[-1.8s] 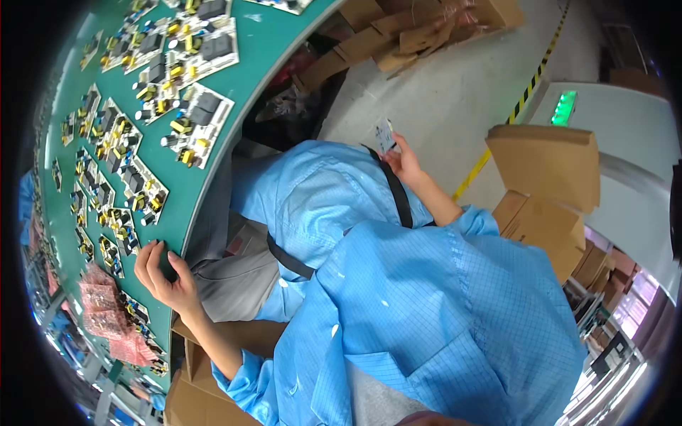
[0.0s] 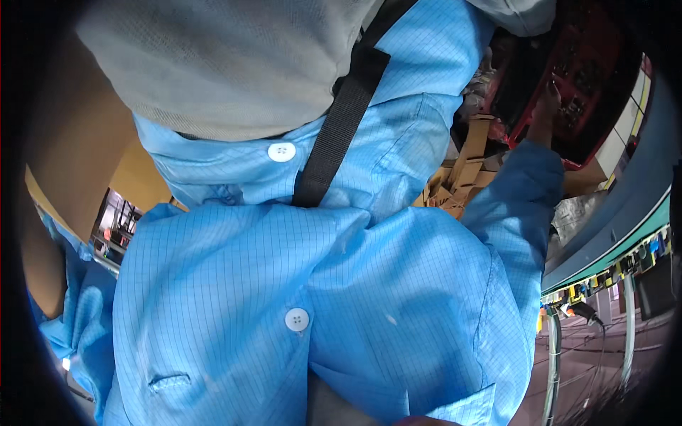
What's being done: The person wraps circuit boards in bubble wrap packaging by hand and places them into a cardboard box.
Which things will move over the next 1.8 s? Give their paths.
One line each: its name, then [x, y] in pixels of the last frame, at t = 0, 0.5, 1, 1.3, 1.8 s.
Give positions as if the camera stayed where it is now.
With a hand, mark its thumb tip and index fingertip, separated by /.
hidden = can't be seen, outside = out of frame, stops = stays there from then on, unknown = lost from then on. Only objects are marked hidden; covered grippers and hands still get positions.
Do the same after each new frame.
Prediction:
small circuit board: hidden hidden hidden [642, 280] [614, 247]
right hand: [541, 78]/[539, 75] [535, 80]/[530, 75] [480, 141]/[492, 128] [531, 316]/[556, 287] [612, 233]/[611, 248]

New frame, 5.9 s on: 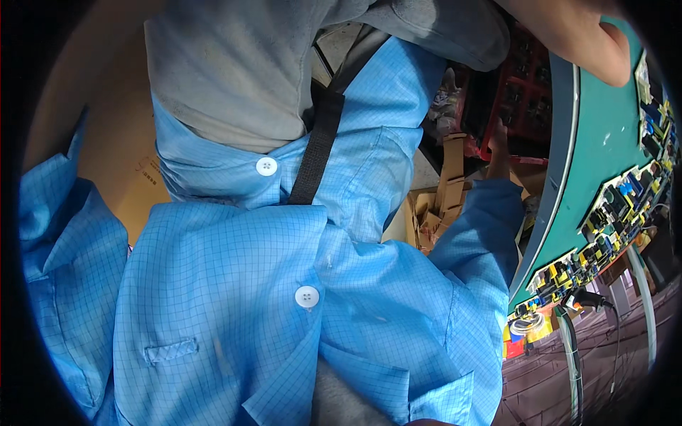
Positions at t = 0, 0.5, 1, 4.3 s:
right hand: [496, 124]/[504, 120] [418, 228]/[431, 199] [638, 244]/[638, 246] [498, 134]/[510, 134]

